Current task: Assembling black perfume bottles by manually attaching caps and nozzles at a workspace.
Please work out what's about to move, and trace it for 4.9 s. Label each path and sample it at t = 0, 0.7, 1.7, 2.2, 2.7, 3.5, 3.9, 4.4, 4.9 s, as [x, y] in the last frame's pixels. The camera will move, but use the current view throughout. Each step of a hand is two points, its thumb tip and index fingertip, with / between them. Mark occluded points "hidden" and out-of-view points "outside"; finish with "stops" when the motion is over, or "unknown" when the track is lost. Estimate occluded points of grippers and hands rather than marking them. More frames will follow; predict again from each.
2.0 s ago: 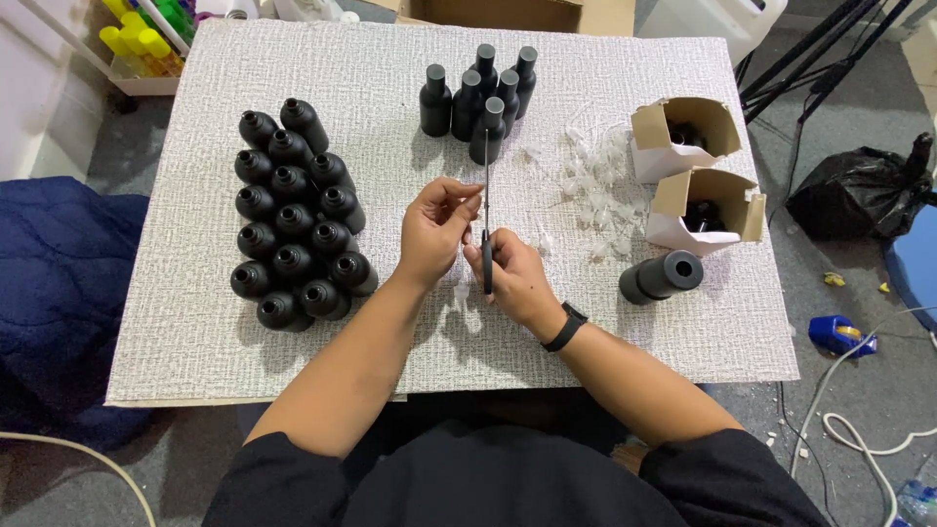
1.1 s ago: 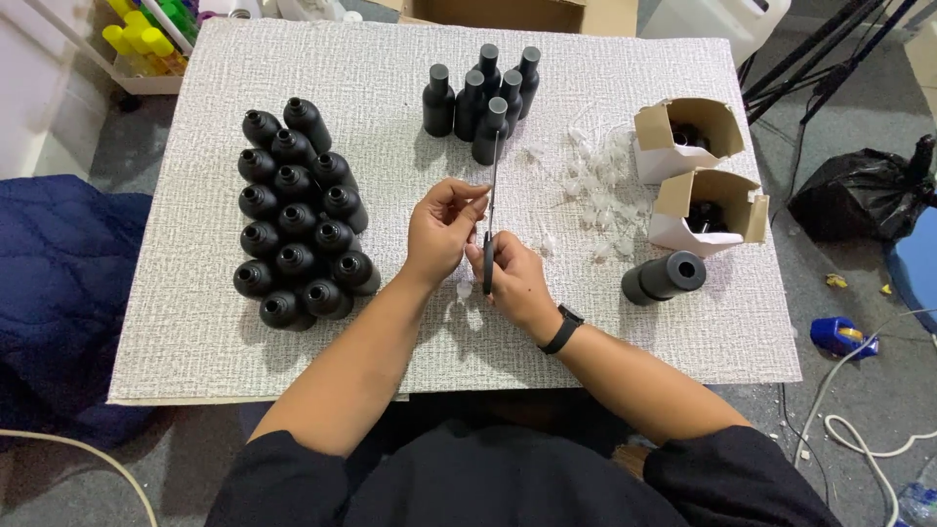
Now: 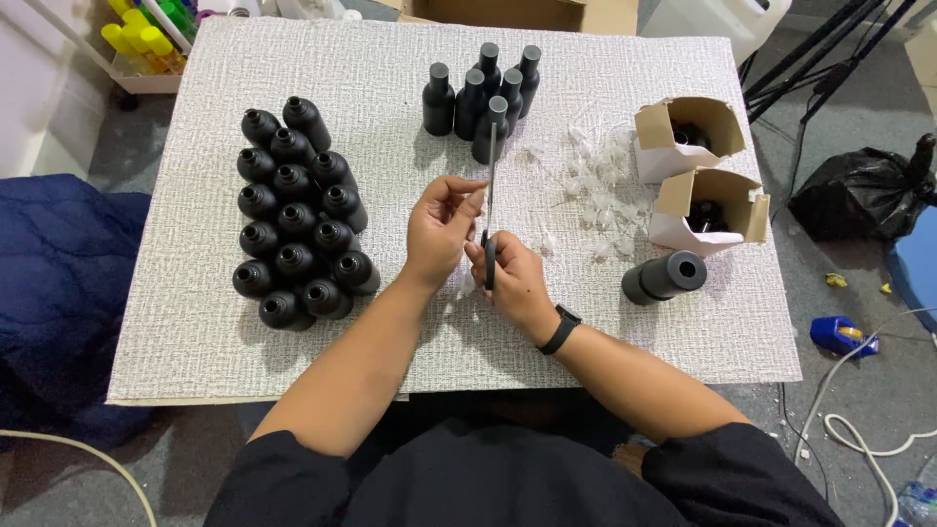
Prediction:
black-handled scissors: [489, 227] [495, 198] [468, 254] [468, 254] [468, 254] [468, 254] [468, 254] [468, 247] [539, 221]
clear spray nozzle with dip tube: [463, 263] [412, 264] [416, 260] [416, 260] [418, 260] [420, 261] [419, 261] [420, 261] [432, 258]
left hand: [481, 192]/[483, 185] [425, 174]/[434, 177] [427, 170]/[435, 170] [426, 168]/[433, 171] [431, 171]/[440, 174] [435, 172]/[442, 176] [434, 172]/[442, 174] [435, 172]/[441, 174] [451, 173]/[452, 176]
right hand: [470, 243]/[482, 267] [493, 240]/[499, 229] [432, 245]/[437, 201] [498, 210]/[550, 181] [468, 227]/[507, 186] [479, 192]/[523, 161] [460, 227]/[495, 183] [456, 259]/[471, 234] [542, 220]/[554, 220]

